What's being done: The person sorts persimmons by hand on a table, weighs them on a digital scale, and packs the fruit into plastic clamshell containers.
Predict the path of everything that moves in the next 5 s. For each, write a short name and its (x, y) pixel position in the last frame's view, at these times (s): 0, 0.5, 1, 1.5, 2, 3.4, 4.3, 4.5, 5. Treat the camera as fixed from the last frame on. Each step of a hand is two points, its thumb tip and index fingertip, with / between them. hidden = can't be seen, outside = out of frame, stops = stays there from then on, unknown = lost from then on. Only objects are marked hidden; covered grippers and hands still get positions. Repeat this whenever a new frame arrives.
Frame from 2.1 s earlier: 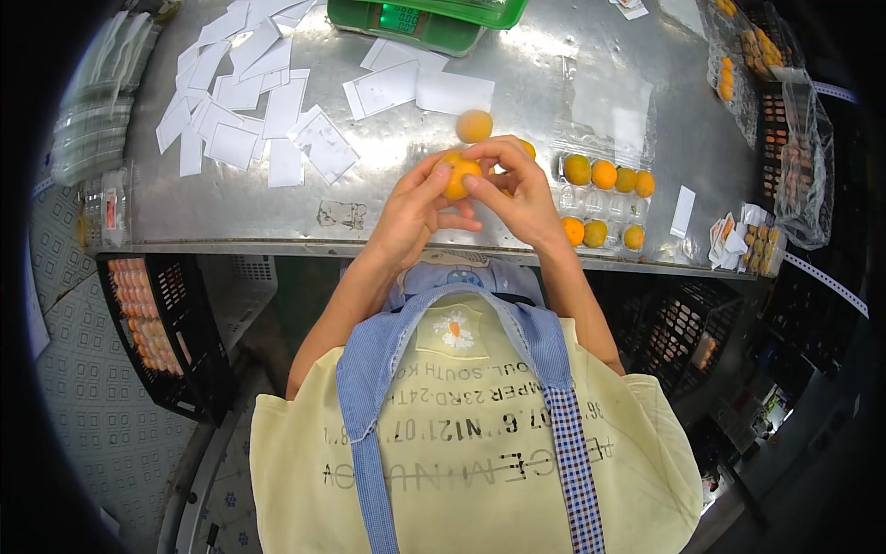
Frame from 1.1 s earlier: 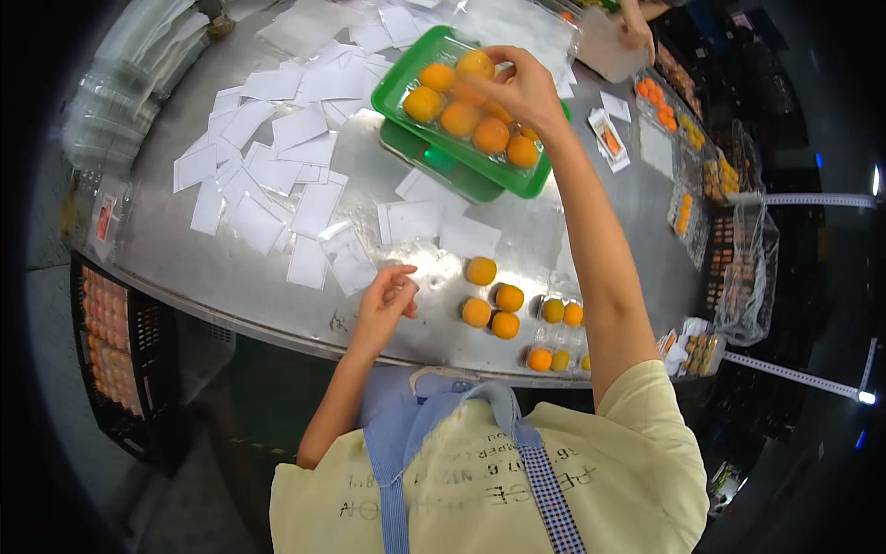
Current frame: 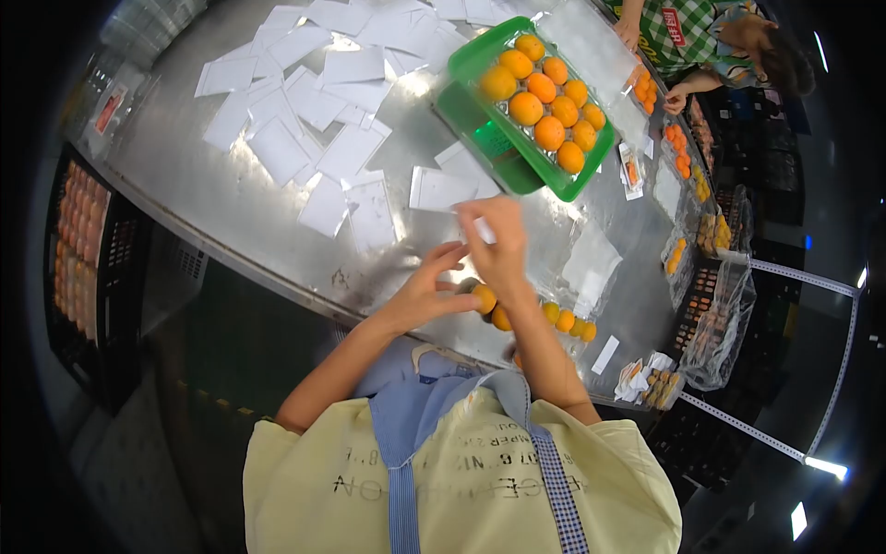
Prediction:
left hand: (477, 302)/(471, 247) (477, 322)/(453, 282) (453, 299)/(418, 260) (475, 273)/(455, 237) (472, 262)/(445, 227) (463, 244)/(443, 235) (487, 260)/(477, 244) (460, 188)/(485, 196) (444, 196)/(463, 221)
right hand: (464, 217)/(465, 211) (423, 273)/(416, 268) (400, 259)/(391, 253) (437, 223)/(426, 222) (430, 217)/(419, 218) (421, 209)/(423, 225) (479, 227)/(473, 219) (582, 223)/(543, 186) (582, 223)/(551, 200)

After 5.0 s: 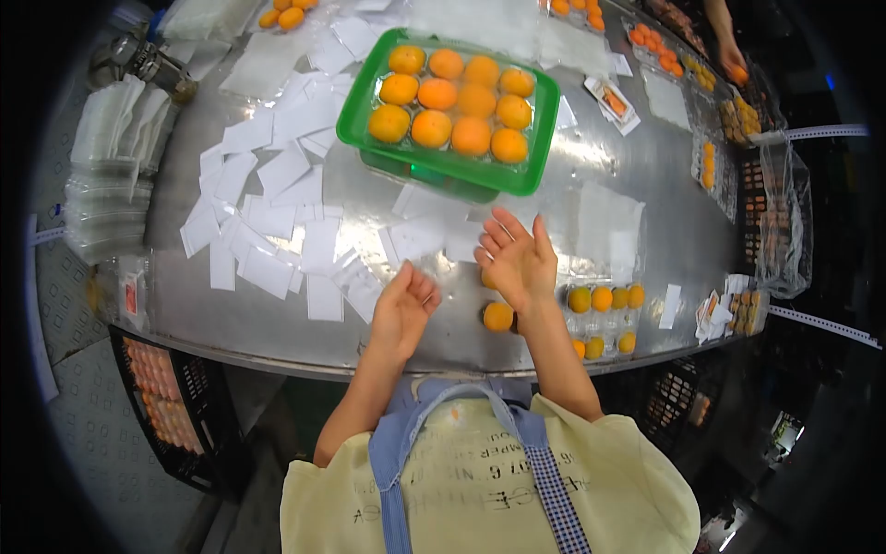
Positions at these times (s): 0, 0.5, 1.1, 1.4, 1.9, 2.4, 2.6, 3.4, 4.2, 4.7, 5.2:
orange persimmon: (482, 72) (482, 72) (482, 72) (481, 72) (494, 54) (578, 262) (568, 303) (556, 316) stops
orange persimmon: (601, 298) (601, 298) (601, 298) (601, 298) (601, 298) (601, 298) (601, 298) (601, 298) (611, 303) (571, 344) (563, 348)
left hand: (389, 264)/(415, 280) (386, 274)/(397, 259) (351, 292)/(354, 284) (344, 312)/(338, 303) (353, 309)/(351, 304) (373, 314)/(372, 307) (408, 322)/(408, 315) (466, 347)/(465, 338) (491, 346)/(487, 330) (583, 374)/(582, 333) (564, 372)/(575, 347)
right hand: (543, 218)/(499, 210) (493, 207)/(485, 201) (436, 113)/(452, 93) (496, 72)/(509, 53) (493, 53)/(499, 44) (575, 259)/(568, 249) (563, 316)/(575, 286) (570, 331)/(583, 310) (615, 325)/(624, 302) (579, 372)/(601, 339) (575, 372)/(587, 342)

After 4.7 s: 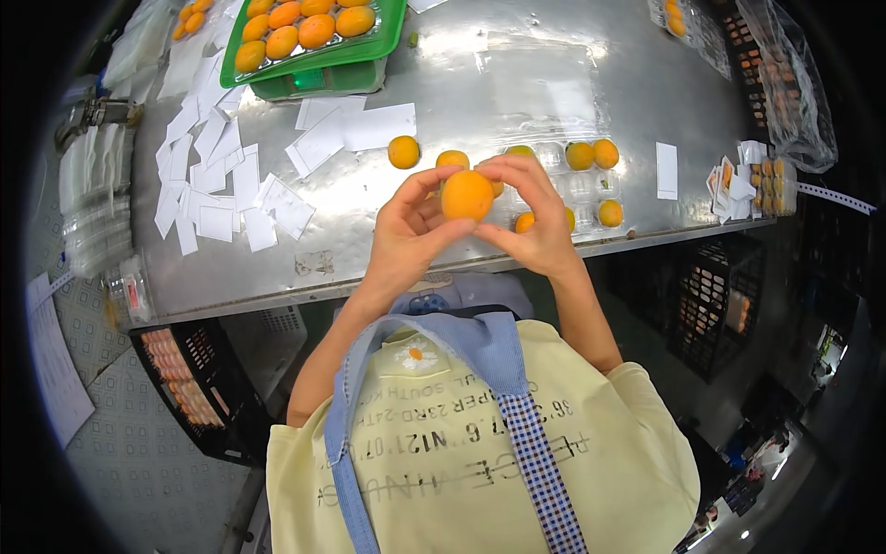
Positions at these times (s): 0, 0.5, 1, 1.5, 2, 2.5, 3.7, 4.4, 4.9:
orange persimmon: (467, 195) (455, 202) (437, 185) (442, 192) (432, 202) (420, 211) (612, 188) (829, 121) hidden
left hand: (471, 225)/(457, 168) (453, 230)/(446, 188) (400, 184)/(439, 174) (404, 179)/(449, 186) (410, 182)/(439, 200) (400, 182)/(439, 208) (512, 209)/(518, 213) (507, 217)/(502, 216) (516, 220)/(514, 215)
right hand: (477, 228)/(486, 170) (456, 222)/(462, 177) (478, 172)/(466, 173) (451, 187)/(454, 166) (451, 172)/(442, 176) (435, 221)/(423, 181) (629, 184)/(622, 170) (827, 124)/(819, 103) (641, 191)/(637, 182)

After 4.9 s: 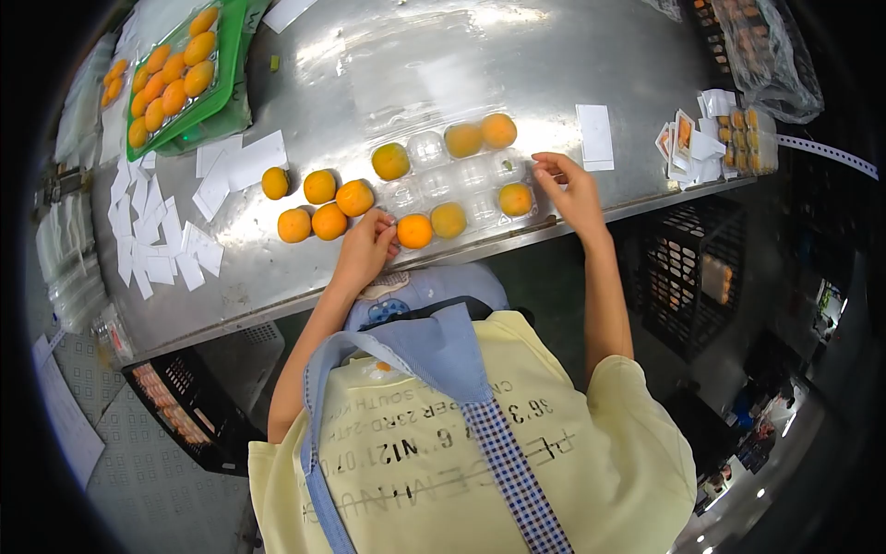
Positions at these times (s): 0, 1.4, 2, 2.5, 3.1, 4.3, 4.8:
deep orange persimmon: (414, 231) (516, 247) (476, 271) (221, 261) (188, 252) (193, 283) (186, 255)
clear clamshell with a few greenish persimmons: (450, 180) (460, 174) (384, 198) (176, 267) (178, 249) (160, 264) (160, 264)
left hand: (392, 230)/(392, 224) (368, 107)/(371, 107) (207, 215)/(220, 202) (141, 332)/(145, 325) (143, 310)/(154, 308) (182, 303)/(181, 273) (168, 275)/(185, 249)
right hand: (541, 171)/(537, 160) (507, 216)/(499, 221) (453, 231)/(453, 238) (188, 259)/(198, 257) (167, 245)/(177, 254) (177, 267)/(175, 251) (193, 278)/(176, 240)

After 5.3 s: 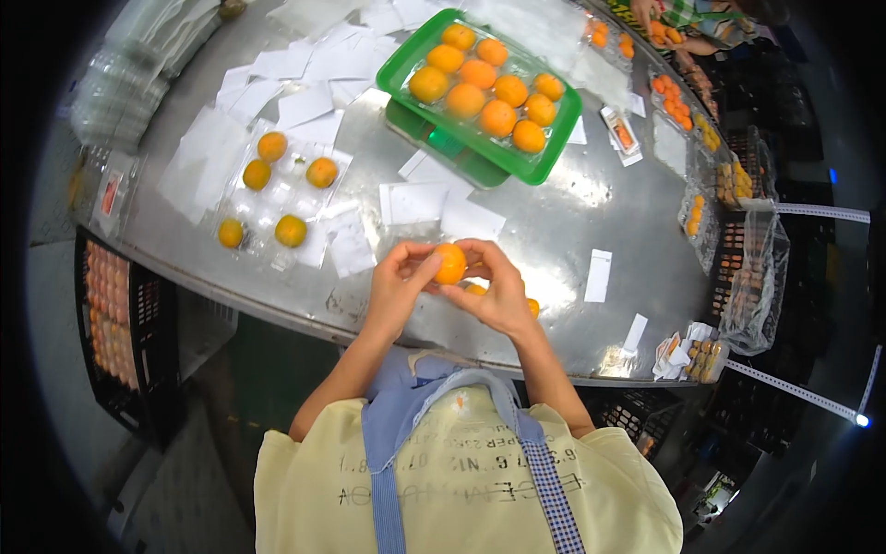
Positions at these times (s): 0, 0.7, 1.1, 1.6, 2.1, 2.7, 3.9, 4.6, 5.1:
yellow-orange persimmon: (458, 37) (458, 37) (458, 37) (458, 37) (458, 37) (458, 37) (458, 37) (457, 35) (548, 31)
deep orange persimmon: (447, 263) (530, 59) (520, 69) stops
reddish-orange persimmon: (493, 51) (493, 51) (493, 51) (493, 51) (493, 51) (493, 51) (492, 50) (526, 57) (557, 65)
left hand: (437, 257)/(437, 248) (404, 259)/(409, 254) (404, 255)/(410, 250) (385, 263)/(395, 285) (390, 300)/(407, 297) (392, 272)/(402, 281) (408, 242)/(412, 240) (402, 240)/(407, 238) (395, 241)/(401, 238)
right hand: (446, 290)/(459, 245) (529, 68)/(546, 53) (521, 75)/(533, 63) (599, 113)/(583, 132) (622, 253)/(608, 245) (594, 221)/(607, 200) (494, 57)/(505, 42) (463, 42)/(466, 23) (564, 36)/(538, 25)

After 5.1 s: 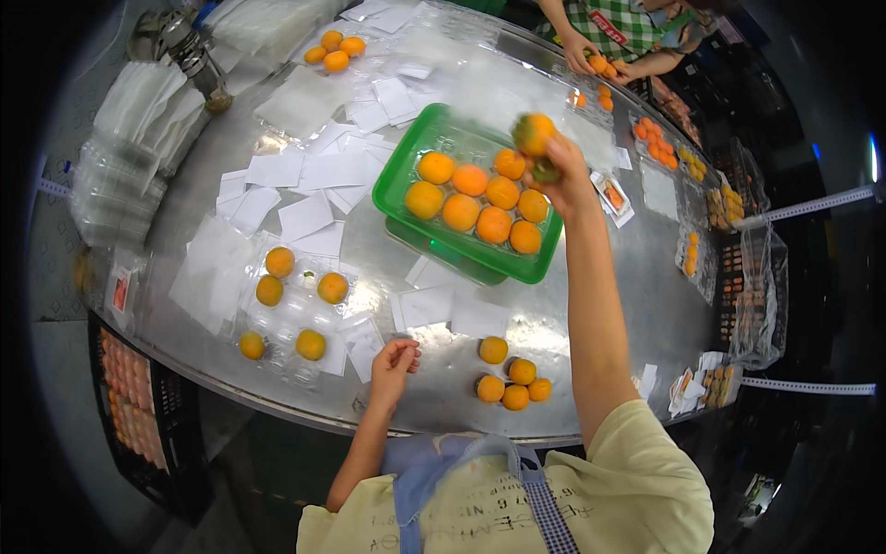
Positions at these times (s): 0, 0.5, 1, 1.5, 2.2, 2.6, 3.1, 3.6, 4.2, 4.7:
yellow-orange persimmon: (533, 133) (622, 353) (805, 315) hidden hidden hidden hidden hidden hidden hidden
deep orange persimmon: (511, 163) (511, 163) (511, 163) (511, 163) (511, 163) (536, 158) (624, 339) (598, 372) (610, 377) (610, 377)
reddish-orange persimmon: (545, 169) (613, 373) (802, 326) hidden hidden hidden hidden hidden hidden hidden
clear clamshell packed with orange persimmons: (486, 187) (486, 187) (486, 187) (486, 187) (483, 188) (509, 187) (605, 363) (588, 397) (601, 400) (601, 400)
left hand: (411, 349)/(416, 345) (456, 371)/(457, 367) (502, 386)/(500, 383) (412, 293)/(413, 285) (414, 173)/(407, 181) (433, 165)/(425, 176) (567, 354)/(557, 358) (552, 398)/(545, 403) (634, 406)/(629, 395) (660, 424)/(664, 414)
right hand: (551, 143)/(523, 126) (633, 362)/(623, 351) (805, 335)/(788, 324) (621, 276)/(615, 269) (552, 151)/(555, 153) (587, 142)/(582, 148) (657, 322)/(651, 324) (632, 353)/(628, 353) (673, 408)/(672, 404) (656, 466)/(654, 467)

